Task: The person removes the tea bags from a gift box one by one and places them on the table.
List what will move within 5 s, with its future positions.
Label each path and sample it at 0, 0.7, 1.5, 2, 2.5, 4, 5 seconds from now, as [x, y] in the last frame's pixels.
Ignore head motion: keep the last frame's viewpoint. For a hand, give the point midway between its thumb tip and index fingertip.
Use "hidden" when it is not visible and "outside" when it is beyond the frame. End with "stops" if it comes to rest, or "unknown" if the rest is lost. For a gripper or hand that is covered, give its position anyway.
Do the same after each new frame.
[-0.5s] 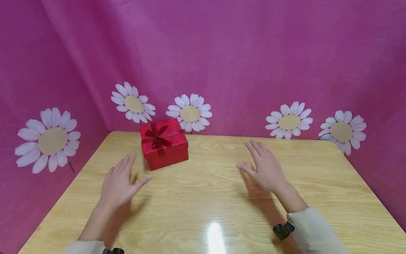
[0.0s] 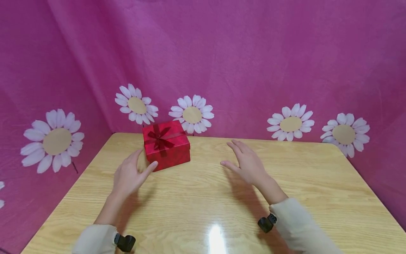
red gift box base: [170, 159] [170, 159] [170, 159] [177, 162] [187, 169] [215, 195] [219, 209]
red lid with ribbon bow: [166, 138] [166, 138] [165, 137] [173, 139] [186, 145] [216, 165] [219, 178]
left hand: [154, 153] [152, 145] [153, 145] [159, 147] [170, 151] [197, 167] [196, 181]
right hand: [227, 151] [206, 142] [186, 137] [195, 139] [209, 148] [241, 168] [245, 180]

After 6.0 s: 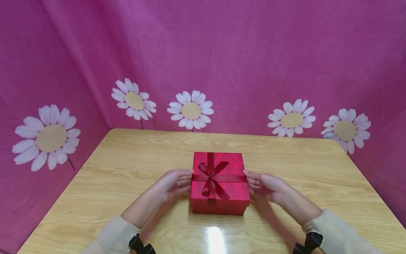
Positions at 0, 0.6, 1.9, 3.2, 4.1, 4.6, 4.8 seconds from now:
red lid with ribbon bow: [219, 176] [219, 178] [216, 178] [211, 160] [188, 154] [165, 156] [157, 159]
left hand: [197, 170] [197, 171] [193, 171] [187, 153] [166, 148] [146, 149] [138, 153]
right hand: [244, 171] [244, 173] [241, 171] [238, 154] [216, 147] [196, 148] [188, 151]

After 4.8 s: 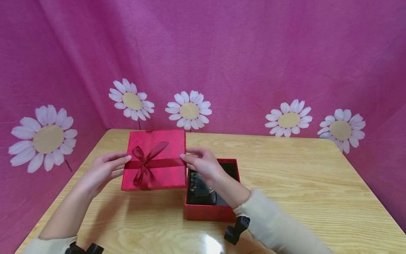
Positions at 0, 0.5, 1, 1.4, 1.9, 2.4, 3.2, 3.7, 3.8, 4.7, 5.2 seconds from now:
red lid with ribbon bow: [155, 159] [136, 164] [127, 177] [130, 183] [135, 183] [131, 183] stops
tea bag with teal label: [201, 189] [201, 189] [201, 189] [201, 189] [201, 189] [201, 189] [201, 189] [201, 189] [201, 189] [198, 186] [193, 183]
left hand: [137, 153] [119, 156] [115, 167] [117, 174] [122, 174] [129, 157] [187, 168] [191, 172] stops
right hand: [186, 152] [168, 159] [156, 171] [157, 178] [159, 179] [157, 171] [210, 163] [212, 172] [212, 172] [212, 171] [200, 168]

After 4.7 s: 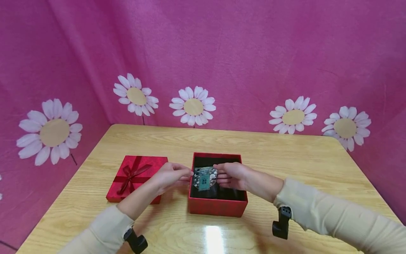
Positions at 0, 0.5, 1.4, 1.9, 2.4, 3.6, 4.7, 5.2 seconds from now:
tea bag with teal label: [205, 181] [200, 178] [204, 179] [211, 177] [217, 171] [243, 147] [258, 148] [256, 148]
right hand: [216, 167] [205, 164] [208, 167] [216, 164] [221, 159] [249, 143] [264, 143] [262, 145]

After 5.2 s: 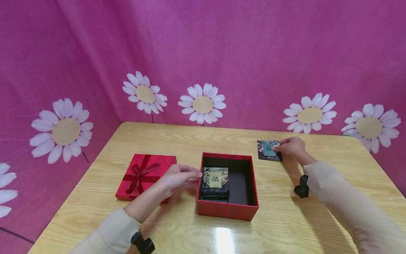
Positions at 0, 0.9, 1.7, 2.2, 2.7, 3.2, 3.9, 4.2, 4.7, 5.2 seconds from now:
tea bag with yellow label: [215, 182] [215, 182] [215, 182] [215, 182] [215, 182] [215, 182] [210, 180] [208, 179] [210, 175] [214, 175]
right hand: [275, 145] [273, 146] [260, 150] [245, 152] [227, 161] [225, 169] [217, 163] [212, 165] [215, 167] [219, 168]

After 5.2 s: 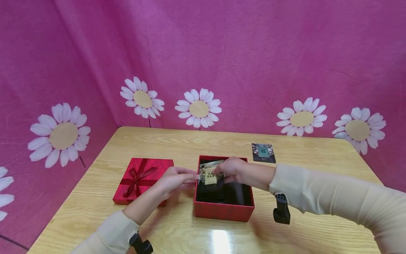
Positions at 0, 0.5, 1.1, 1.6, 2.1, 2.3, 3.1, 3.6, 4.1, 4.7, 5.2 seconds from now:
tea bag with yellow label: [211, 176] [218, 176] [228, 174] [244, 164] [263, 161] [268, 165] [269, 176] stops
right hand: [215, 170] [222, 169] [235, 165] [247, 158] [266, 156] [269, 159] [275, 173] [274, 172] [274, 172] [274, 173] [272, 169]

